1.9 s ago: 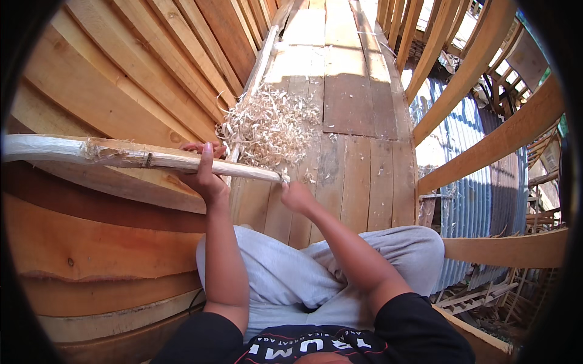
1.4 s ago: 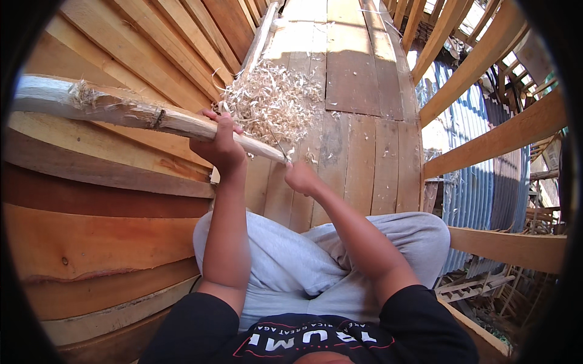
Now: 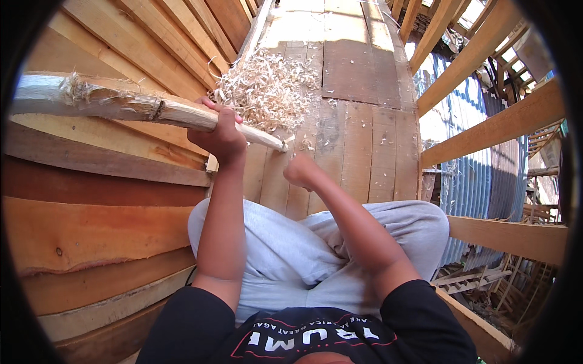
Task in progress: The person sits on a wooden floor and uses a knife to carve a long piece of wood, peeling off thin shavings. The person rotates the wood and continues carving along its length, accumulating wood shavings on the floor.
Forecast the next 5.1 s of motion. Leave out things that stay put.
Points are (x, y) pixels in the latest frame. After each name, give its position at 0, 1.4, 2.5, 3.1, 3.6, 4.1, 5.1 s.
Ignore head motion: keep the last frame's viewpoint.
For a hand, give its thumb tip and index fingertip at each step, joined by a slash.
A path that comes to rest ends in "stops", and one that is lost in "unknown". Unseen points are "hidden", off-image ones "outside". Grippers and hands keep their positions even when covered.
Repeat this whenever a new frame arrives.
long wooden stick: (158, 110) (95, 149) (107, 129) (108, 130) (106, 128) (106, 129) (111, 123)
carving knife: (291, 152) (294, 152) (332, 158) (316, 139) (298, 168) (323, 130) (373, 112)
left hand: (222, 104)/(216, 104) (176, 123)/(165, 120) (181, 123)/(167, 114) (182, 124)/(169, 113) (181, 121)/(170, 113) (183, 123)/(171, 112) (188, 121)/(177, 110)
right hand: (292, 168)/(297, 174) (301, 158)/(306, 164) (351, 155)/(351, 148) (332, 148)/(334, 140) (317, 165)/(316, 156) (341, 143)/(343, 135) (355, 134)/(363, 128)

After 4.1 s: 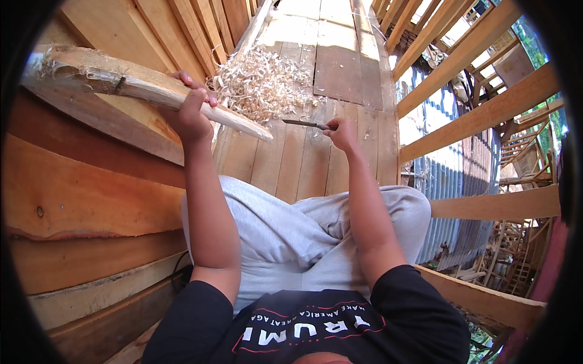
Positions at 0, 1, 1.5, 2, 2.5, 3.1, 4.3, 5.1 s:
long wooden stick: (120, 82) (127, 78) (137, 72) (163, 82) (166, 70) (170, 77) (179, 81) (192, 71)
carving knife: (310, 125) (356, 111) (323, 114) (282, 137) (263, 117) (258, 125) (265, 123) (271, 120)
left hand: (202, 89)/(191, 78) (207, 89)/(196, 77) (213, 89)/(202, 76) (233, 94)/(221, 82) (231, 84)/(220, 75) (234, 88)/(222, 79) (228, 89)/(219, 85) (241, 82)/(225, 72)
right hand: (326, 137)/(328, 130) (339, 130)/(346, 126) (314, 136)/(325, 121) (285, 144)/(285, 154) (271, 132)/(273, 143) (262, 131)/(265, 142) (270, 138)/(270, 150) (276, 137)/(276, 148)

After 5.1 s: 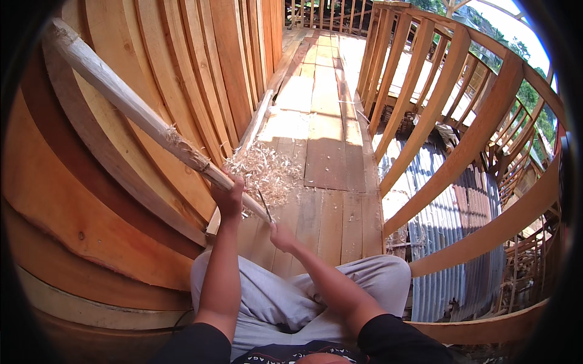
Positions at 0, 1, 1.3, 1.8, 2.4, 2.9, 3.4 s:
long wooden stick: (204, 167) (220, 163) (217, 160) (215, 157) (204, 158) stops
carving knife: (267, 209) (262, 198) (273, 218) (268, 209) (263, 208) (262, 206) (257, 200)
left hand: (241, 179)/(229, 170) (256, 176)/(244, 176) (255, 176)/(241, 168) (251, 174)/(239, 167) (247, 174)/(234, 166) stops
right hand: (271, 223)/(272, 233) (268, 211)/(271, 218) (277, 228)/(280, 240) (272, 222)/(273, 236) (266, 220)/(268, 230) stops

